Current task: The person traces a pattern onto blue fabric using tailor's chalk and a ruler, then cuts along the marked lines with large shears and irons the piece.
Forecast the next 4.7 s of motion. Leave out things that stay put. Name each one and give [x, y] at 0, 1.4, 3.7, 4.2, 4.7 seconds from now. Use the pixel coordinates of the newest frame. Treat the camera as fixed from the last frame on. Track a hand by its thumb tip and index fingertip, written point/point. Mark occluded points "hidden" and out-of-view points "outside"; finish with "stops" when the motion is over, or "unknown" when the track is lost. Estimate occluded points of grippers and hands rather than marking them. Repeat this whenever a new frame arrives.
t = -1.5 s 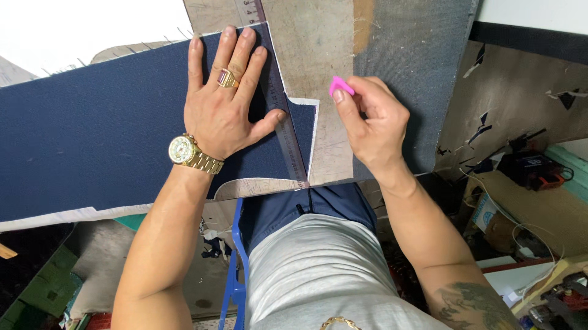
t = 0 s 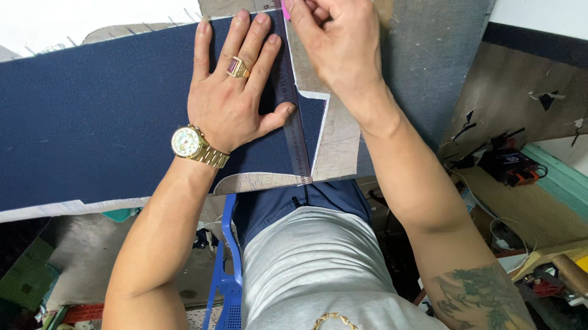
pink tailor's chalk: [286, 10] [373, 120] hidden hidden [346, 86]
clear plastic ruler: [289, 92] [288, 84] outside stops
left hand: [297, 102]/[278, 38] [291, 108]/[279, 48] outside outside outside
right hand: outside/[317, 33] [373, 96]/[370, 96] unknown

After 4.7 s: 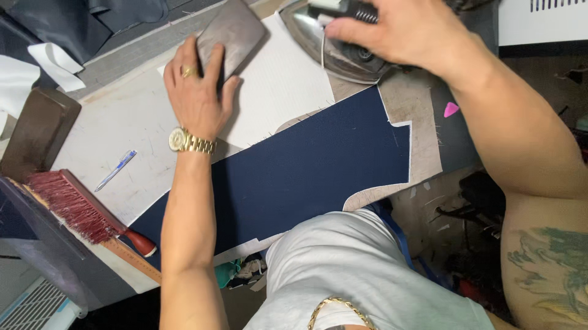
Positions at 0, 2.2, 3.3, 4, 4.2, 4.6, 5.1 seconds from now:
metal clothes iron: [342, 39] [293, 83] hidden hidden hidden hidden hidden
brown rectangular weight block: [227, 44] [203, 136] hidden hidden hidden hidden hidden
large tailor's shears: hidden hidden [413, 221] [402, 214] stops
left hand: [237, 76]/[220, 46] [327, 195]/[328, 183] [402, 182]/[409, 178] [411, 187]/[412, 184] stops

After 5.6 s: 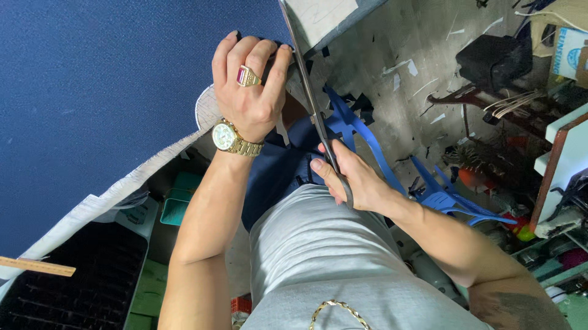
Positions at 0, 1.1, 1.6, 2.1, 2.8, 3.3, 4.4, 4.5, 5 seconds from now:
large tailor's shears: [315, 110] [315, 105] [315, 103] [312, 88] [311, 90] [308, 77] [304, 67] stops
left hand: [275, 55]/[286, 48] [273, 65]/[287, 55] [272, 64]/[287, 54] stops
right hand: [313, 161]/[317, 156] [309, 156]/[315, 147] [312, 157]/[318, 151] [306, 144]/[314, 137] [308, 145]/[316, 140] [299, 134]/[310, 128] [295, 119]/[306, 114] stops

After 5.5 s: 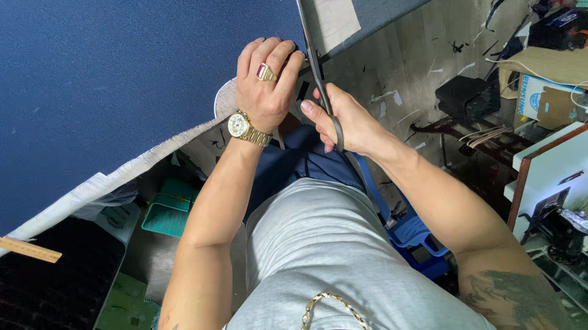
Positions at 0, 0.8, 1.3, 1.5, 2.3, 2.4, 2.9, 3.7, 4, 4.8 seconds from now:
navy blue fabric piece: [106, 71] [106, 71] [106, 71] [106, 71] [106, 71] [106, 71] [132, 94] [189, 103] stops
large tailor's shears: [314, 62] [315, 60] [313, 57] [313, 56] [449, 60] [428, 40] outside outside outside outside
left hand: [290, 64]/[301, 54] [289, 63]/[300, 54] [291, 63]/[300, 54] [289, 62]/[300, 54] [379, 163]/[362, 150] [348, 117]/[350, 111] [260, 50]/[239, 25] [274, 33]/[256, 18] stops
right hand: [302, 103]/[312, 103] [303, 105]/[314, 104] [302, 97]/[312, 98] [302, 97]/[312, 99] [414, 110]/[411, 102] [411, 97]/[406, 89] [467, 19]/[469, 13] outside outside outside

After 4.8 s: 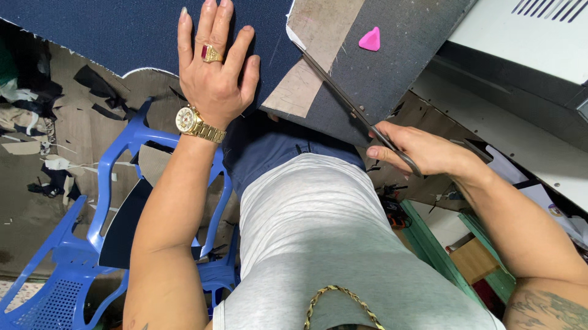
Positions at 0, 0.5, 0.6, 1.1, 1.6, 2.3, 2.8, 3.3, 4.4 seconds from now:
navy blue fabric piece: [119, 23] [119, 23] [119, 23] [119, 23] [119, 23] [119, 23] [119, 23] [119, 23] outside
large tailor's shears: [358, 115] [354, 112] [354, 111] [345, 119] [335, 129] [315, 125] [315, 126] [301, 123] [269, 110]
left hand: [255, 52]/[252, 30] [253, 52]/[251, 30] [253, 52]/[251, 30] [263, 57]/[255, 34] [281, 53]/[285, 36] [278, 54]/[282, 35] [277, 56]/[282, 34] [270, 55]/[279, 28] [262, 40]/[281, 23]
right hand: [370, 153]/[373, 145] [368, 156]/[371, 151] [366, 156]/[369, 150] [355, 162]/[363, 162] [345, 173]/[343, 172] [313, 171]/[320, 169] [311, 172]/[316, 170] [290, 171]/[298, 171] [241, 153]/[251, 156]

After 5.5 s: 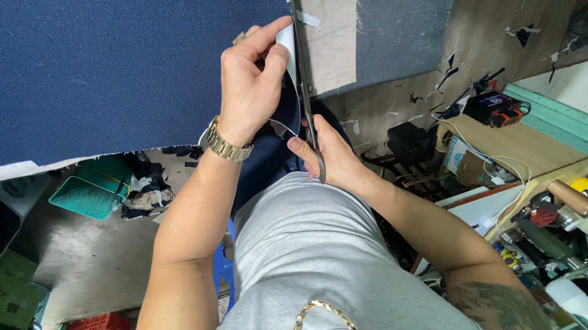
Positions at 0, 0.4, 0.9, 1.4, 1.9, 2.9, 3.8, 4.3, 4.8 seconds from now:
navy blue fabric piece: [115, 69] [108, 69] [107, 63] [104, 61] [97, 61] [81, 61] [87, 50] [61, 63] [52, 81]
large tailor's shears: [306, 90] [305, 88] [304, 84] [302, 76] [302, 73] [299, 63] [299, 52] [346, 50] [455, 19]
left hand: [279, 46]/[291, 21] [280, 45]/[290, 19] [279, 44]/[290, 19] [278, 46]/[289, 21] [278, 46]/[289, 20] [275, 45]/[288, 20] [276, 46]/[288, 19] [171, 52]/[102, 8] [338, 82]/[342, 27]
right hand: [289, 140]/[300, 131] [291, 146]/[300, 135] [287, 139]/[297, 133] [288, 137]/[295, 124] [285, 129]/[296, 126] [282, 120]/[292, 115] [277, 111]/[289, 103] [333, 115]/[324, 101] [412, 89]/[420, 73]

